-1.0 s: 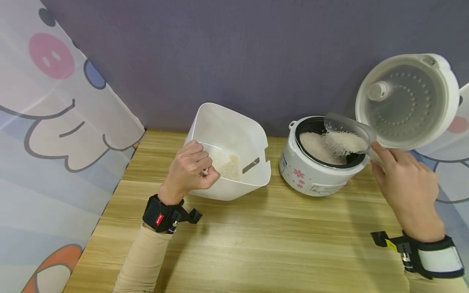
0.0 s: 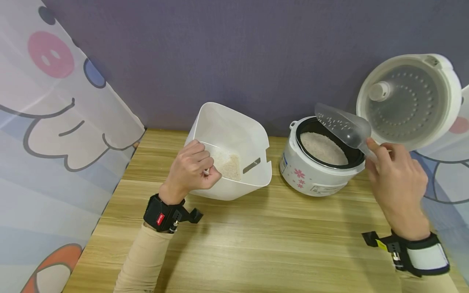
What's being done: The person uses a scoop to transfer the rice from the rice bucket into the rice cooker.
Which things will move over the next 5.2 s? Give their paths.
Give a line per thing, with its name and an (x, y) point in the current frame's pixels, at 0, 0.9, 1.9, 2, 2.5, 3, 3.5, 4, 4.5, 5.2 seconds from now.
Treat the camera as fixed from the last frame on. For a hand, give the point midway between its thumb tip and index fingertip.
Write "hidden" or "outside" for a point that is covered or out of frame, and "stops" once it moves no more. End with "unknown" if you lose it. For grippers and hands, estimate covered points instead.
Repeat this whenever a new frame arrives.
clear plastic rice scoop: (349, 129) (258, 145) (245, 155) (243, 155) (243, 163) (240, 167) (242, 173) (245, 176) (245, 175) (229, 174)
left hand: (199, 170) (201, 170) (205, 170) (206, 170) (208, 169) (207, 170) (208, 169) (209, 169) (211, 169) (207, 170)
right hand: (379, 147) (288, 152) (258, 152) (255, 153) (260, 161) (259, 164) (260, 174) (258, 177) (255, 174) (237, 175)

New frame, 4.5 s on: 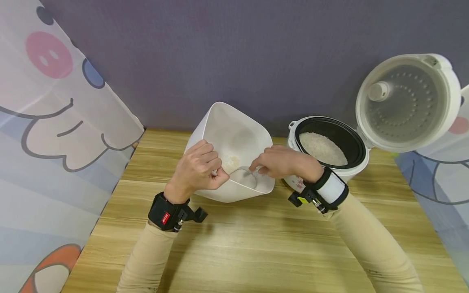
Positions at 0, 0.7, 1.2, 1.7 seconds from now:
clear plastic rice scoop: (243, 176) (228, 175) (228, 170) hidden
right hand: (254, 174) (236, 175) (239, 170) unknown

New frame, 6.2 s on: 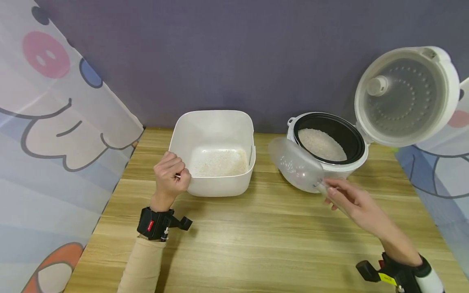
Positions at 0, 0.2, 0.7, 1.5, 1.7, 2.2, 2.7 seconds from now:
clear plastic rice scoop: (301, 168) (288, 183) (282, 194) (280, 204) (280, 204) (280, 202) (279, 200)
left hand: (174, 176) (173, 176) (173, 175) (174, 174) (174, 172) (176, 167) (177, 163)
right hand: (330, 190) (318, 202) (306, 210) (302, 216) (302, 215) (302, 212) (301, 211)

